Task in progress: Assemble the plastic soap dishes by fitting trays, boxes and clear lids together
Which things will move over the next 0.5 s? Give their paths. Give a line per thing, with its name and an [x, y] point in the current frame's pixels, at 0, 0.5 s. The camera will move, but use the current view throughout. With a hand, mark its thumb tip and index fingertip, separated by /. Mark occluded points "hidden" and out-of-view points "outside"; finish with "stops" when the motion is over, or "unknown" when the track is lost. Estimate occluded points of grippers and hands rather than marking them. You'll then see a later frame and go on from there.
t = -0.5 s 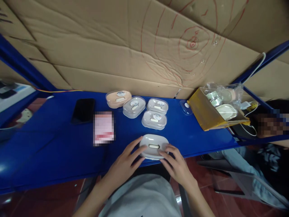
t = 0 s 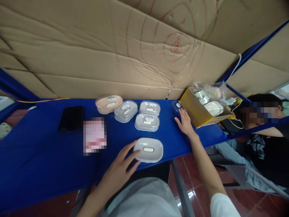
clear lid with sticker: [178, 107] [183, 133]
right hand: [175, 118]/[177, 110] [182, 141]/[186, 137]

